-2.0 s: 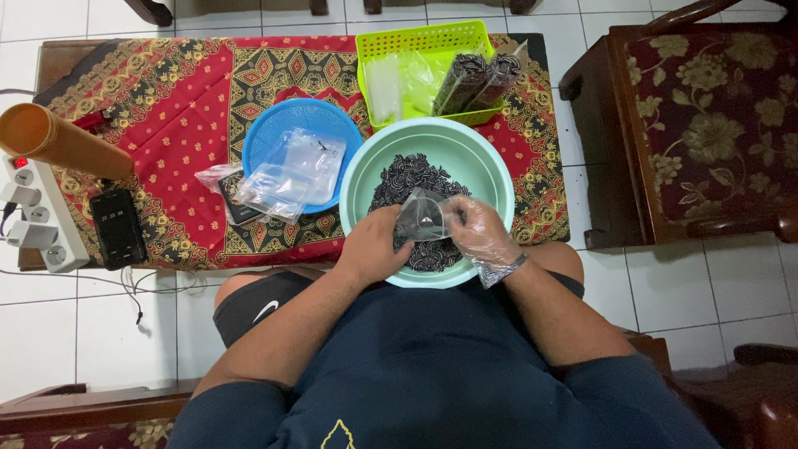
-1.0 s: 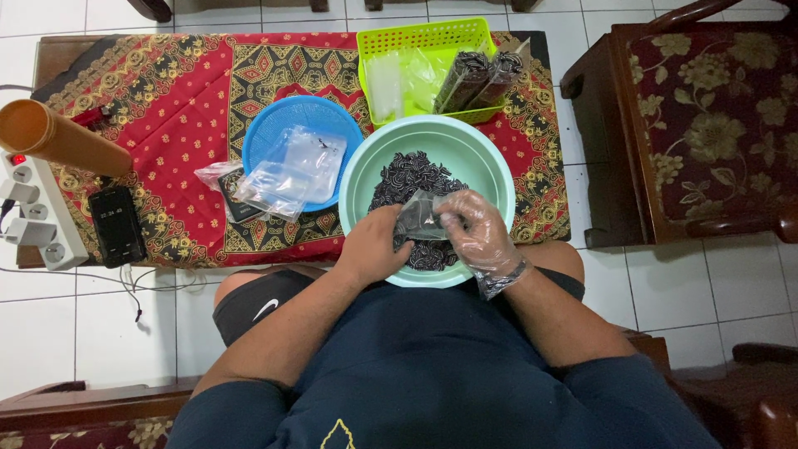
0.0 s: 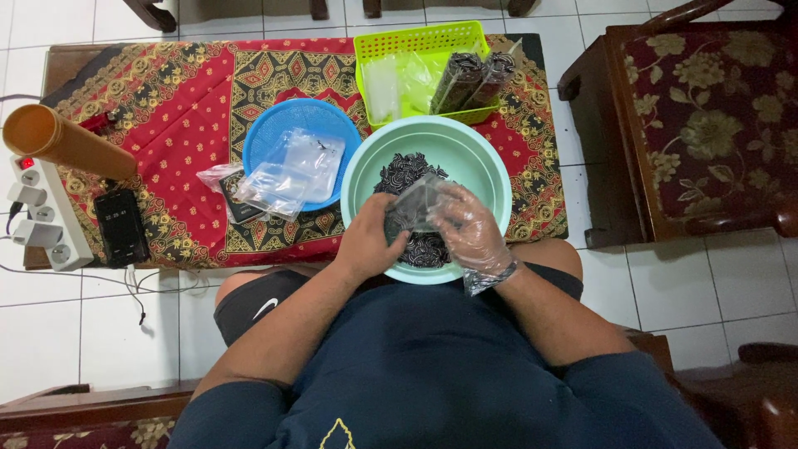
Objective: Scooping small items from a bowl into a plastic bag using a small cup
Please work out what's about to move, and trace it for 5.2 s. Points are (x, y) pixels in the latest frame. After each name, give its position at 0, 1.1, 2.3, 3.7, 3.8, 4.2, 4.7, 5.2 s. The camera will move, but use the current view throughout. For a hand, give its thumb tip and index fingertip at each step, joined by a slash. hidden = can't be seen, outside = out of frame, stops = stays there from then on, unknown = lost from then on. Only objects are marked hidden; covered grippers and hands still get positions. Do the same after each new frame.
clear plastic zip bag: (414, 208) (418, 233) (404, 213) stops
left hand: (404, 235)/(395, 200) (433, 247)/(394, 188) (406, 237)/(390, 194) stops
right hand: (427, 216)/(428, 216) (408, 265)/(412, 257) (424, 261)/(429, 253) (431, 230)/(429, 230) (434, 225)/(430, 225) (463, 200)/(465, 203) (439, 206)/(436, 202) (420, 261)/(426, 254)

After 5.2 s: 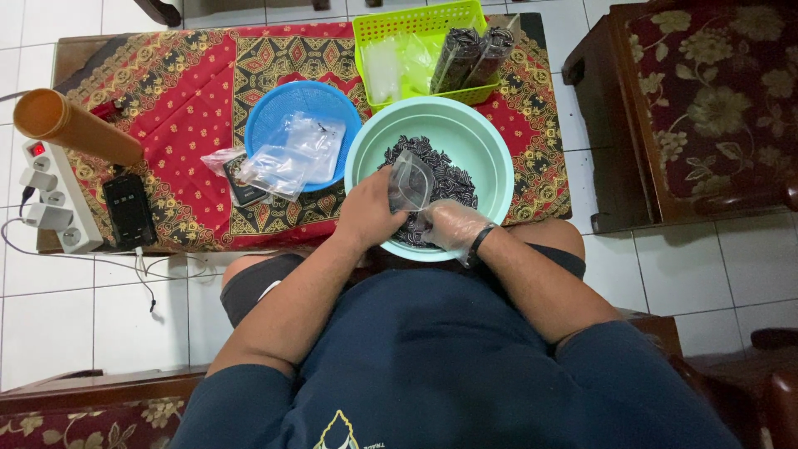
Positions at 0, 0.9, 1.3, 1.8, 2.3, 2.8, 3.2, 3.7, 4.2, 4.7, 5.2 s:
right hand: (422, 238)/(427, 231) (448, 201)/(443, 200) (439, 183)/(444, 181) (429, 218)/(426, 211) (428, 234)/(432, 230) (451, 166)/(450, 157) (430, 181)/(434, 174) (434, 185)/(435, 180) (429, 225)/(436, 222) (431, 195)/(430, 195) (440, 179)/(439, 173)

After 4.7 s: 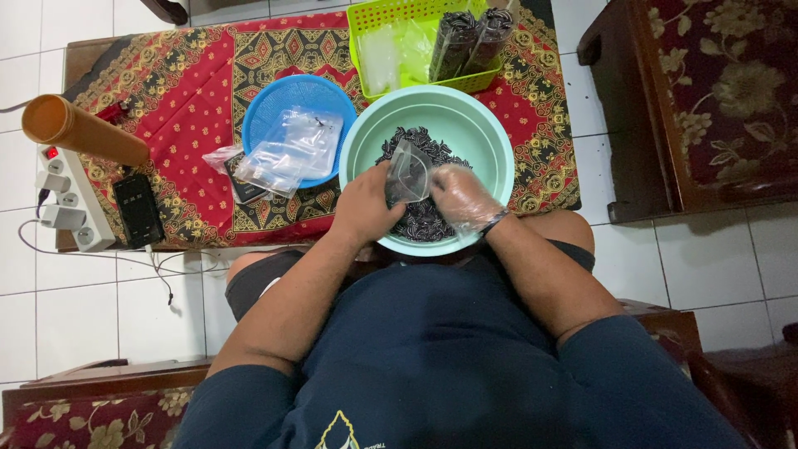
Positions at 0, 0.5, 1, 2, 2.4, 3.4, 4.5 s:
right hand: (428, 190)/(427, 190) (433, 173)/(431, 167) (428, 175)/(430, 172) (438, 161)/(438, 159) (440, 216)/(444, 212) (423, 163)/(430, 159) (423, 177)/(427, 178)

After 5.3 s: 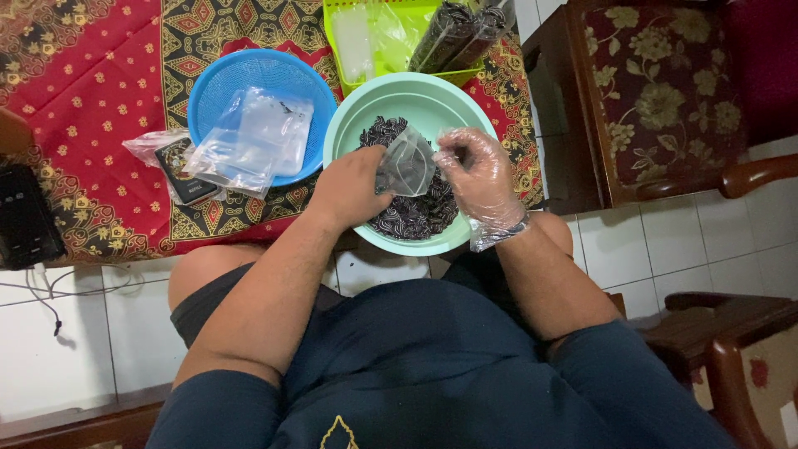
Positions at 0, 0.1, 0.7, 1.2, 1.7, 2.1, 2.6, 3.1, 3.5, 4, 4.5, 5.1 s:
right hand: (437, 152)/(446, 143) (440, 150)/(448, 141) (412, 207)/(416, 195) (433, 174)/(432, 173) (437, 166)/(433, 153) (447, 144)/(443, 139) (422, 227)/(424, 222) (446, 174)/(437, 169) (435, 171)/(429, 161) (430, 169)/(432, 163) (410, 184)/(411, 184) (416, 219)/(419, 219)

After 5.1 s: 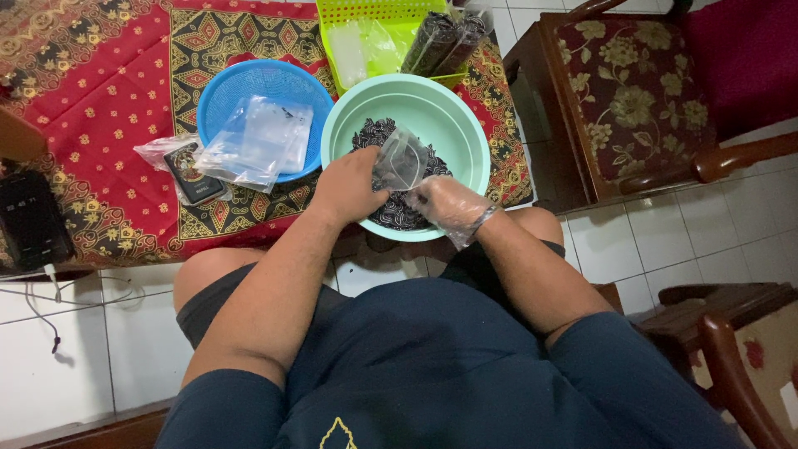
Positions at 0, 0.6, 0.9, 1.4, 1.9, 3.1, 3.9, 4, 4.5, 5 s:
clear plastic zip bag: (398, 162) (399, 164) (396, 163) (397, 164) (396, 160) (398, 168) (385, 171) (381, 172) (381, 171) (388, 180)
right hand: (414, 206)/(417, 207) (436, 153)/(433, 145) (412, 179)/(413, 173) (405, 216)/(408, 210) (425, 183)/(418, 180) (437, 157)/(436, 159) (417, 227)/(422, 221) (417, 225)/(418, 222) (425, 187)/(423, 185) (446, 168)/(448, 167)

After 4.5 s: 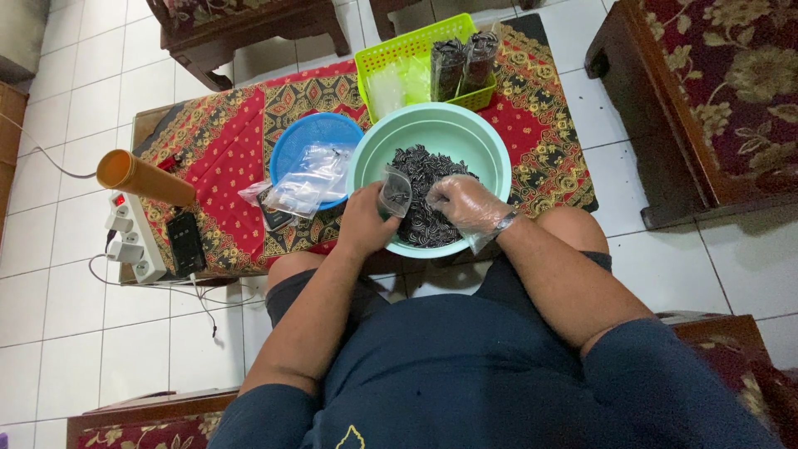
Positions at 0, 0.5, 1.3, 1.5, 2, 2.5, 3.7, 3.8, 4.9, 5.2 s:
clear plastic zip bag: (393, 195) (407, 201) (402, 194) stops
right hand: (434, 206)/(433, 204) (428, 188)/(424, 188) (436, 185)/(433, 175) (437, 228)/(447, 220) (431, 217)/(433, 220) (423, 175)/(426, 173) (422, 236)/(438, 233) (423, 232)/(438, 233) (429, 157)/(426, 159) (440, 210)/(446, 203)

